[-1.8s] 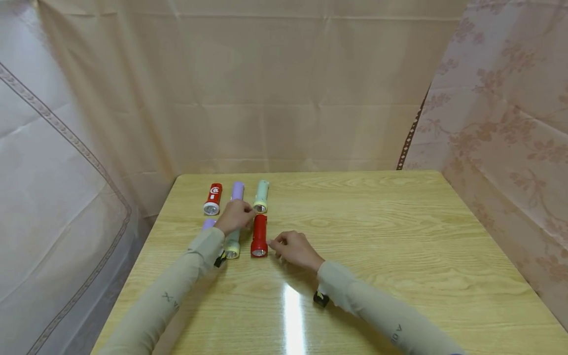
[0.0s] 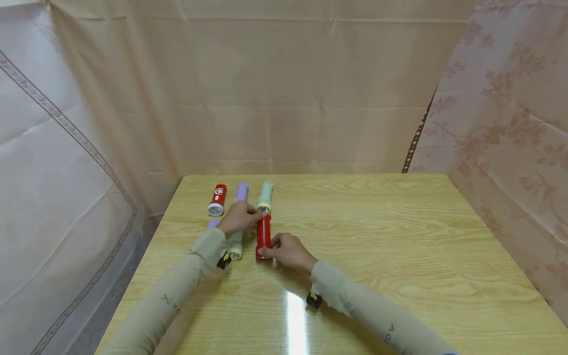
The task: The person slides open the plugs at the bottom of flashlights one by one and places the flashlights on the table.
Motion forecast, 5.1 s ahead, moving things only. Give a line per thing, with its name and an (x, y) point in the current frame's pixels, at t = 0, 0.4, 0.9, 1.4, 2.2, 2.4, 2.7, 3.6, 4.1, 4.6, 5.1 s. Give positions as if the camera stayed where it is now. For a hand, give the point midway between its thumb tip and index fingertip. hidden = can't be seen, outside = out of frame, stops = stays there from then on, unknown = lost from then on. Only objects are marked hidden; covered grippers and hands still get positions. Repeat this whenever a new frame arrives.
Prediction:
plain red flashlight: (264, 238) (263, 239) (263, 239) (268, 240) (279, 239) (283, 240) (289, 241) (307, 243) (316, 244) (322, 245) (325, 246)
left hand: (265, 217) (264, 218) (265, 219) (269, 220) (280, 219) (283, 219) (289, 220) (306, 221) (315, 223) (322, 226) (327, 228)
right hand: (266, 250) (266, 251) (265, 253) (269, 255) (280, 254) (284, 254) (290, 254) (307, 257) (316, 257) (322, 259) (326, 260)

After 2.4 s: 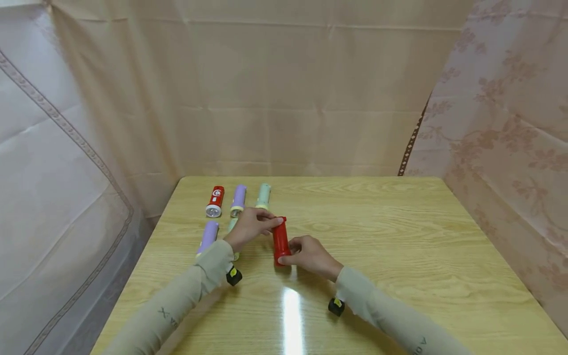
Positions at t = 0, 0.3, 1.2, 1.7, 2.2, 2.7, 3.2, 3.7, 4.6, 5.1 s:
plain red flashlight: (280, 242) (287, 242) (305, 244) (314, 245) (319, 247) (323, 248) (324, 250) (326, 252) (327, 257) (327, 258)
left hand: (280, 221) (287, 221) (304, 223) (313, 224) (319, 227) (324, 229) (327, 232) (331, 238) (333, 250) (332, 245)
right hand: (281, 255) (288, 255) (304, 258) (314, 258) (319, 260) stops

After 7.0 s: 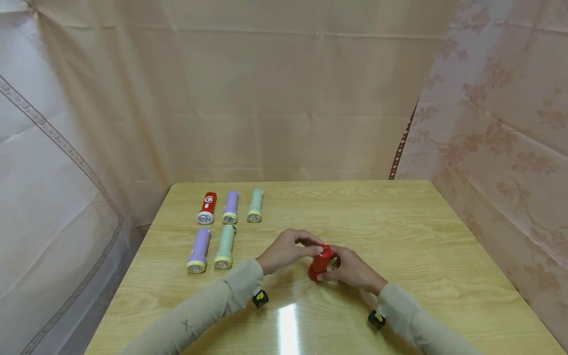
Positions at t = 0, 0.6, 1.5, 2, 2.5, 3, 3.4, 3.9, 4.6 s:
left hand: (324, 248) (325, 248) (326, 249) (327, 248) (327, 248) (326, 254) (326, 256) (324, 249) (316, 234)

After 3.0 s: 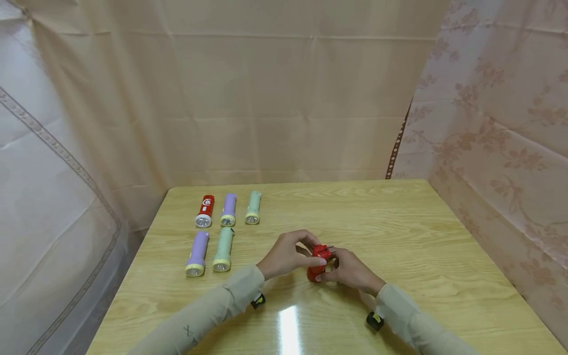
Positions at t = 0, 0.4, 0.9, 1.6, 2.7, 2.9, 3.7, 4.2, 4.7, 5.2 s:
plain red flashlight: (319, 263) (318, 263) (317, 262) (314, 255) (313, 255) (313, 255) (311, 255) (313, 255) (318, 252) (329, 247)
left hand: (324, 254) (324, 256) (322, 249) (314, 234) (312, 233) (312, 232) (310, 234) (311, 233) (316, 230) (327, 226)
right hand: (316, 269) (315, 268) (316, 271) (317, 267) (316, 268) (316, 269) (315, 268) (317, 268) (321, 265) (333, 260)

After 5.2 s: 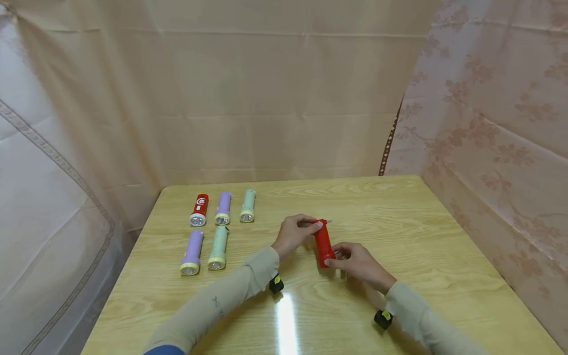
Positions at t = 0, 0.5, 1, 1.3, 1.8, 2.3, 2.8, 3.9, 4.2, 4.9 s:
plain red flashlight: (324, 244) (338, 236) (347, 227) (357, 226) (367, 221) (372, 219) (373, 217) (374, 218) (375, 219) (375, 223)
left hand: (321, 222) (337, 217) (347, 210) (357, 209) (364, 206) (367, 207) (369, 207) (369, 214) (369, 217) (358, 219)
right hand: (327, 257) (341, 250) (352, 242) (361, 241) (369, 238) (374, 235) (378, 232) (379, 230) (380, 229) (383, 222)

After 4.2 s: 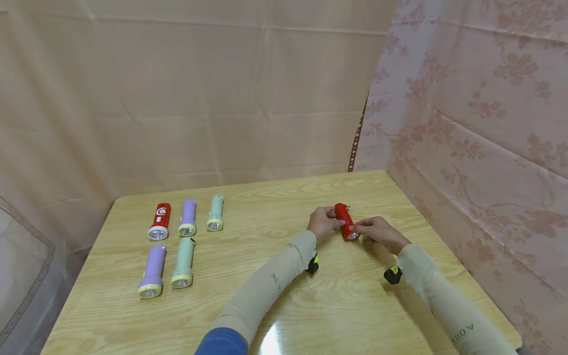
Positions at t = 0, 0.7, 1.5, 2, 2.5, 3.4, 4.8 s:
left hand: (341, 215) (330, 219) (314, 230) (294, 245) (285, 255) (265, 240) (218, 199)
right hand: (352, 227) (354, 220) (331, 230) (310, 248) (301, 259) (285, 254) (251, 246)

